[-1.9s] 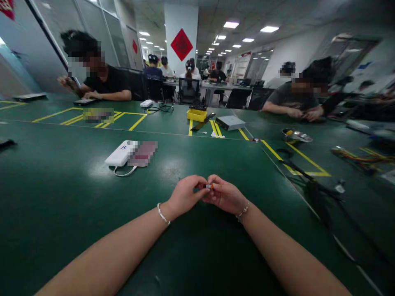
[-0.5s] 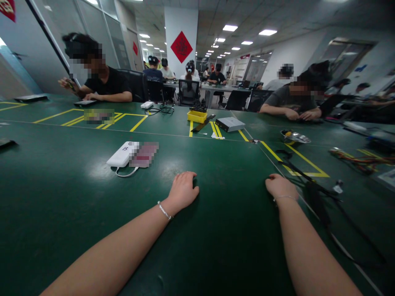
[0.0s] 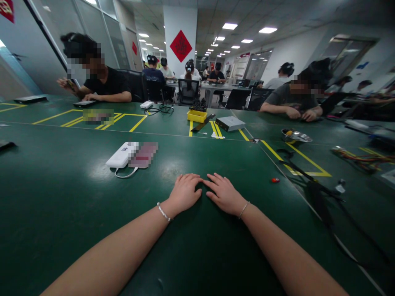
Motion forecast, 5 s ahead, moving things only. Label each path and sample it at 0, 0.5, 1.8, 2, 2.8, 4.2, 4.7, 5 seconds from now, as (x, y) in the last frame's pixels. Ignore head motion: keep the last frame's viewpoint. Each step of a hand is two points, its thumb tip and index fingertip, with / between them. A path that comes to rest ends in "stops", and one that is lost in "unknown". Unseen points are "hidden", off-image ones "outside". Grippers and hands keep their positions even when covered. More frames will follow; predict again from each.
small orange plastic connector: (276, 180) (276, 180) (276, 180) (276, 180) (215, 178) stops
small silver metal component: (273, 180) hidden (206, 182) (202, 179) (202, 179) (204, 182) (204, 179) (202, 177)
left hand: (200, 189)/(204, 181) (200, 190)/(204, 183) (206, 186)/(206, 182) (202, 182)/(202, 179) (201, 183)/(203, 178) (201, 185)/(203, 182) (200, 179)/(205, 180) (200, 176)/(203, 185)
right hand: (207, 194)/(202, 183) (274, 185)/(267, 177) (210, 181)/(209, 179) (243, 173)/(245, 166) (215, 180)/(214, 178) stops

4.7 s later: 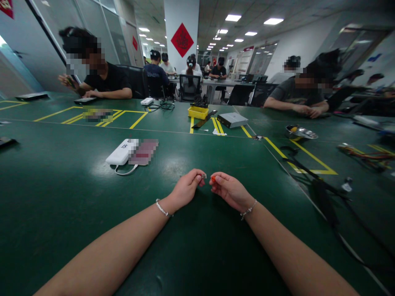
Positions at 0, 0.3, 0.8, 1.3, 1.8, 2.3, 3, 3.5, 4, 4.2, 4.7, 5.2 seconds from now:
small orange plastic connector: (213, 178) (212, 177) (208, 179) (210, 178) (207, 175) (207, 175) (208, 177) (239, 177) (268, 177) (279, 177) stops
small silver metal component: (204, 176) (202, 175) (205, 179) (206, 180) (204, 177) (203, 177) (205, 179) (264, 170) (273, 175) (277, 177) (277, 177) hidden
left hand: (200, 176)/(206, 178) (200, 173)/(203, 183) (205, 178)/(206, 177) (206, 183)/(207, 181) (203, 181)/(203, 178) (202, 181)/(203, 177) (204, 182)/(204, 179) (201, 185)/(203, 175) (201, 187)/(204, 179) (202, 186)/(206, 176) (204, 190)/(208, 180) (204, 190)/(208, 183)
right hand: (215, 178)/(213, 178) (214, 178)/(213, 176) (208, 181)/(208, 179) (209, 180)/(210, 178) (213, 176)/(207, 175) (212, 178)/(207, 176) (209, 180)/(206, 177) (267, 170)/(265, 168) (280, 171)/(276, 166) (239, 168)/(236, 159) (221, 180)/(215, 174) (275, 181)/(271, 176)

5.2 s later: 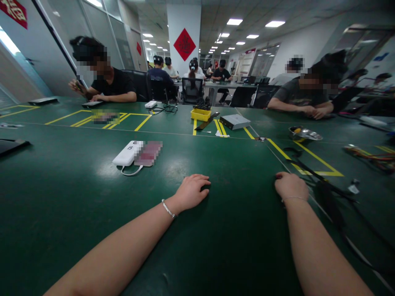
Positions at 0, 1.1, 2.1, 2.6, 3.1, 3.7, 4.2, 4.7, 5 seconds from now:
small orange plastic connector: (283, 178) (283, 178) (283, 178) (251, 178) (218, 177) stops
small silver metal component: hidden hidden (208, 184) (206, 179) (203, 175) (208, 179) stops
left hand: (208, 190)/(212, 184) (208, 190)/(211, 185) (208, 181)/(209, 177) (202, 176)/(202, 173) (205, 179)/(206, 174) (209, 184)/(209, 180) (208, 183)/(208, 178) (208, 183)/(209, 179) (206, 176)/(208, 183)
right hand: (279, 182)/(275, 177) (278, 177)/(277, 174) (214, 186)/(211, 176) (279, 181)/(277, 178) (218, 181)/(215, 178) (215, 183)/(213, 178) (215, 181)/(213, 180) (218, 180)/(217, 176) (217, 181)/(217, 178)

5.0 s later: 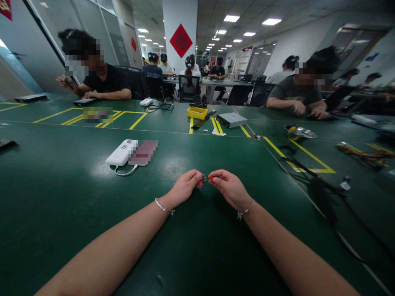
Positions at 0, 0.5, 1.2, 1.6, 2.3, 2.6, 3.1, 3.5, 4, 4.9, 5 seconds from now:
small orange plastic connector: (211, 178) (209, 178) (209, 177) (210, 177) (206, 175) (207, 176) (209, 178) hidden hidden (277, 178) (277, 178)
small silver metal component: (204, 177) (206, 179) (205, 178) (206, 179) (203, 177) (204, 177) (204, 178) (207, 182) (233, 179) (273, 175) (273, 175)
left hand: (202, 175)/(204, 182) (206, 179)/(207, 178) (205, 180)/(207, 177) (206, 181)/(207, 180) (203, 180)/(203, 178) (204, 180)/(203, 179) (203, 182)/(202, 180) (205, 184)/(204, 183) (206, 187)/(208, 181) (203, 188)/(208, 173) (204, 189)/(209, 175)
right hand: (212, 180)/(213, 177) (209, 180)/(210, 176) (210, 181)/(211, 177) (210, 178)/(209, 175) (211, 180)/(207, 172) (212, 180)/(208, 174) (212, 182)/(207, 176) (208, 185)/(203, 177) (267, 173)/(267, 173) (210, 186)/(205, 178) (232, 173)/(228, 169)

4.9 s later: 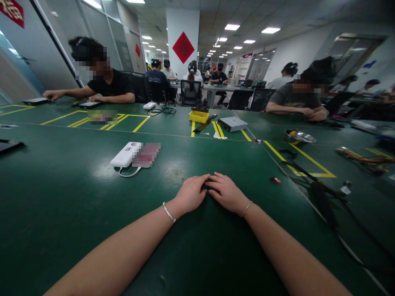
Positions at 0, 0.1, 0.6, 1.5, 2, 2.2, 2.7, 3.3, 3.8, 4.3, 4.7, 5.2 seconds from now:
small orange plastic connector: (278, 181) (278, 181) (278, 181) (278, 181) (257, 179) (248, 178) (225, 176) (213, 183) stops
small silver metal component: (274, 178) (274, 178) (253, 180) (210, 184) (203, 178) (203, 178) (205, 181) (206, 183) (208, 179) (207, 177) (206, 179) (208, 182)
left hand: (205, 191)/(210, 176) (206, 191)/(211, 178) (206, 193)/(211, 182) (209, 187)/(211, 180) (203, 179)/(204, 176) (204, 180)/(204, 176) (207, 185)/(207, 180) (207, 187)/(206, 182) (205, 178)/(208, 183) (205, 176)/(207, 184) (207, 184)/(205, 180) (208, 186)/(206, 183)
right hand: (212, 188)/(207, 181) (233, 176)/(230, 172) (275, 178)/(273, 177) (211, 186)/(207, 184) (261, 173)/(267, 167) (273, 180)/(276, 178) (223, 180)/(223, 176) (212, 187)/(213, 183) (216, 179)/(215, 179) (212, 183)/(212, 181) (213, 182)/(213, 178) (211, 185)/(210, 180)

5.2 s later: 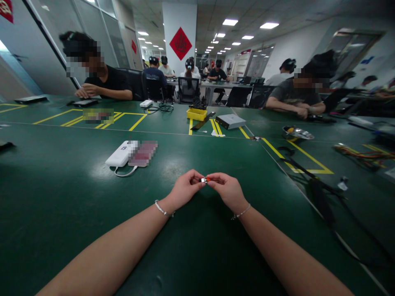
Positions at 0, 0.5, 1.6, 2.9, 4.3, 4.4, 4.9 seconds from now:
right hand: (208, 183)/(207, 179) (204, 187)/(201, 170) (207, 180)/(204, 177) (278, 176)/(274, 173) (271, 179)/(268, 174) (271, 178)/(268, 174) (259, 171)/(256, 168)

